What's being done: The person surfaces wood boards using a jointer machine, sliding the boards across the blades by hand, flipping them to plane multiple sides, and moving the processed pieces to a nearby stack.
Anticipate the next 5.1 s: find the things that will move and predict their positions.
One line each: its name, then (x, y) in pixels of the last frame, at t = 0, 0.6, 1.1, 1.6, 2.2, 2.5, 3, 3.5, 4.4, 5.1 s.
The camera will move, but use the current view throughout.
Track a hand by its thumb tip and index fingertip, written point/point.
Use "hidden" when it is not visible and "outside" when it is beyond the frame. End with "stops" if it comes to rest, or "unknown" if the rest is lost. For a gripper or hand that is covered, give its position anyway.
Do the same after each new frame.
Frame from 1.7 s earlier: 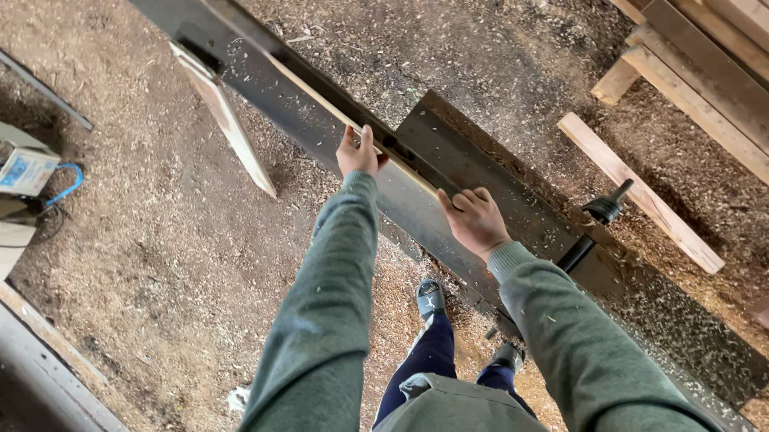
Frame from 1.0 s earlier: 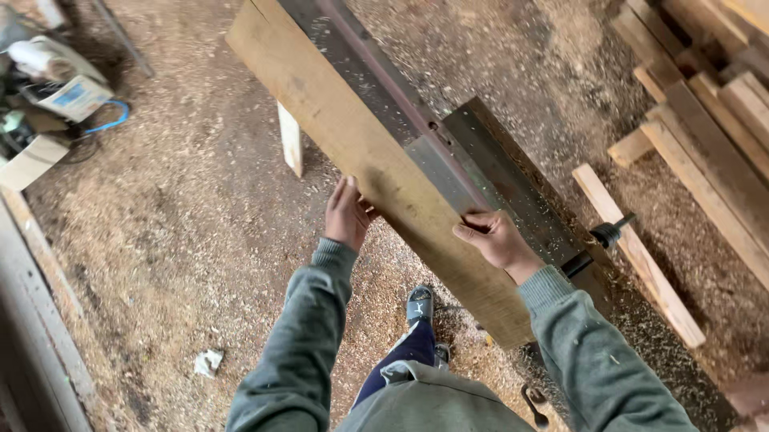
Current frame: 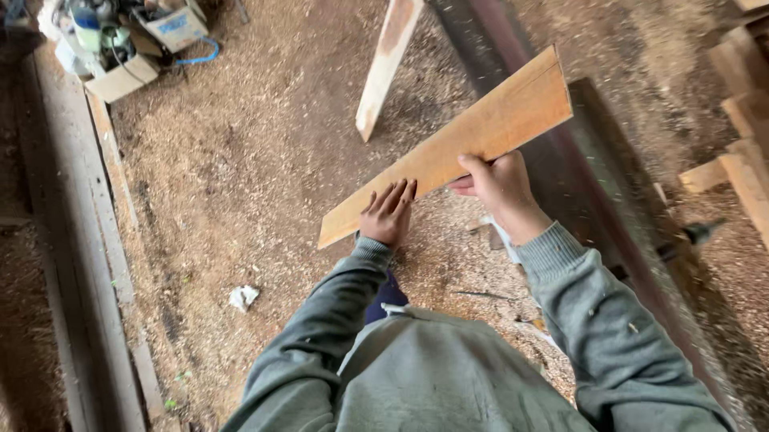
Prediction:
light orange-tan wooden board: (445, 156) (389, 176) (373, 177) (360, 141) stops
left hand: (408, 202)/(413, 178) (362, 200)/(352, 186) (349, 175)/(342, 159) (324, 216)/(332, 203) (280, 397)/(325, 369) outside outside outside outside outside
right hand: (460, 154)/(458, 157) (385, 166)/(389, 168) (366, 166)/(369, 171) (357, 204)/(363, 206) outside outside outside outside outside outside

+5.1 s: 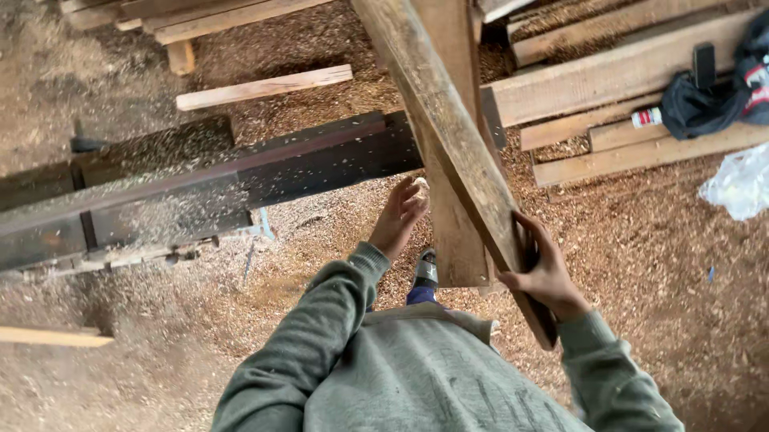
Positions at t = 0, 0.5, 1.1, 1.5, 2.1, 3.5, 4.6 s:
dark weathered wooden board: (447, 132) (220, 224) (154, 254) (171, 203) (188, 182) (194, 184) (177, 181)
left hand: (424, 203)/(409, 180) (274, 237)/(277, 212) (226, 232)/(246, 239) (228, 186)/(235, 195) (236, 176)/(229, 190) (228, 176)/(235, 184) (214, 172)/(225, 183)
right hand: (500, 277)/(512, 214) (398, 311)/(390, 255) (269, 267)/(274, 244) (279, 193)/(283, 185) (292, 165)/(283, 155) (291, 163)/(279, 158) (280, 160)/(266, 155)

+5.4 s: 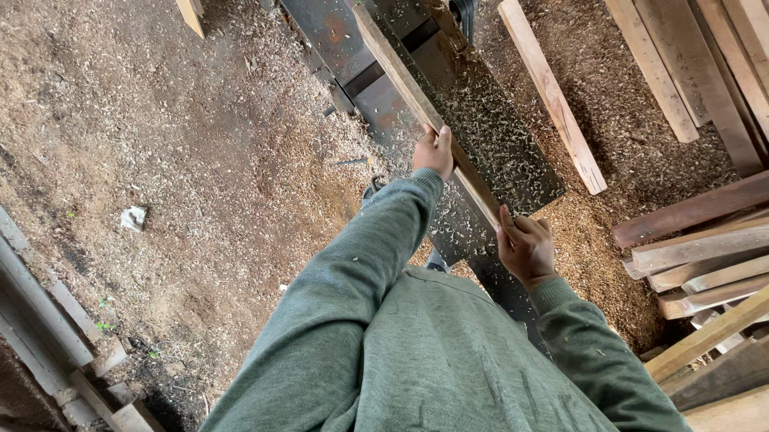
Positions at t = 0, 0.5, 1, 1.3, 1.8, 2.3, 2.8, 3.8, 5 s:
dark weathered wooden board: (429, 116) (425, 107) (425, 98) (423, 97) (409, 77) (409, 59) (405, 42) outside outside
left hand: (446, 130)/(435, 130) (440, 116)/(426, 118) (440, 102)/(426, 101) (438, 105)/(423, 102) (423, 84)/(412, 87) (424, 66)/(412, 68) (424, 52)/(406, 52) outside/(382, 2) outside
right hand: (499, 226)/(498, 209) (497, 214)/(496, 198) (495, 206)/(494, 191) (496, 207)/(492, 191) (485, 191)/(481, 178) (483, 173)/(480, 161) (484, 163)/(481, 146) (463, 114)/(459, 102) (428, 71)/(422, 47)

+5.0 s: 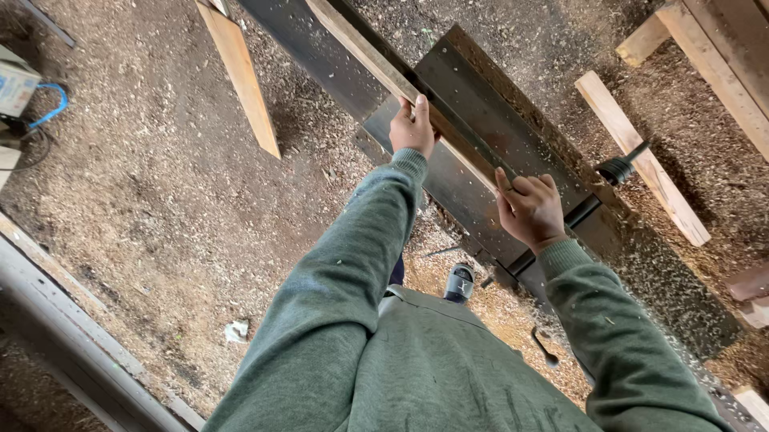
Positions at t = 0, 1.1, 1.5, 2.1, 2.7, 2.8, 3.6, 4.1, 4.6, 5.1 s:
dark weathered wooden board: (402, 92) (401, 125) (427, 166) (454, 200) (489, 265) (486, 262) (594, 275) (588, 276) (579, 269) (560, 251)
left hand: (423, 97)/(404, 98) (332, 128)/(326, 121) (327, 182)/(393, 168) (372, 228)/(432, 217) (410, 255)/(442, 249) (410, 258)/(440, 252) (524, 283)/(560, 271) (609, 278)/(558, 262) (574, 259)/(542, 251) (553, 240)/(557, 240)
right hand: (503, 189)/(495, 172) (480, 170)/(489, 162) (528, 197)/(539, 213) (550, 236)/(553, 246) (553, 287)/(566, 299) (551, 287)/(564, 297) (675, 311)/(684, 317) (677, 359)/(680, 345) (668, 372)/(676, 359) (661, 349)/(671, 338)

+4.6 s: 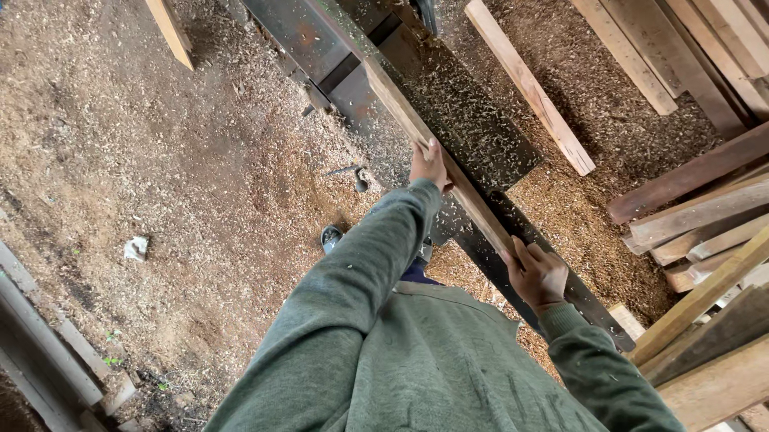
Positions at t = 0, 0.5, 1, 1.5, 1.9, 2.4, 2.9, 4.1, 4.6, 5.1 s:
dark weathered wooden board: (440, 156) (428, 142) (419, 132) (409, 120) (401, 106) (391, 92) (392, 80) (371, 33) (355, 3) outside
left hand: (433, 143)/(413, 143) (420, 129)/(431, 135) (412, 119)/(425, 129) (408, 110)/(423, 124) (401, 98)/(408, 107) (389, 81)/(388, 88) (392, 70)/(389, 78) (391, 45)/(355, 26) (374, 14)/outside outside
right hand: (505, 252)/(513, 240) (505, 235)/(514, 224) (496, 226)/(505, 214) (489, 219)/(499, 207) (484, 207)/(492, 197) (474, 192)/(481, 181) (475, 186)/(484, 178) (443, 129)/(451, 122) (427, 99)/(436, 89) (418, 78)/(425, 66)

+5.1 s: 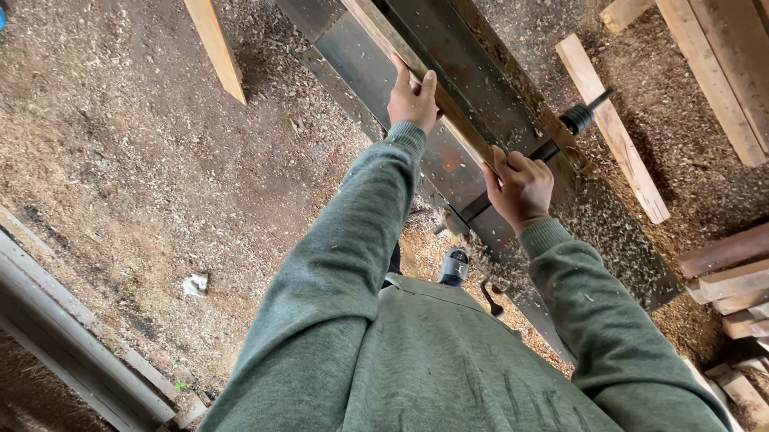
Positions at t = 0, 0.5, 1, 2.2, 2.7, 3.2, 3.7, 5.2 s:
dark weathered wooden board: (411, 62) (394, 42) (381, 20) (405, 138) (426, 196) (452, 251) (491, 320) (552, 287)
left hand: (432, 74)/(392, 53) (415, 51)/(375, 31) (396, 23)/(357, 5) (324, 167)/(380, 148) (356, 231)/(408, 207) (413, 283)/(442, 271) (482, 320)/(481, 319) (559, 279)/(531, 260)
right hand: (487, 163)/(495, 151) (472, 142)/(481, 132) (456, 117)/(464, 106) (506, 156)/(511, 136) (538, 207)/(537, 186) (561, 287)/(563, 263) (520, 389)/(544, 354) (635, 385)/(636, 371)

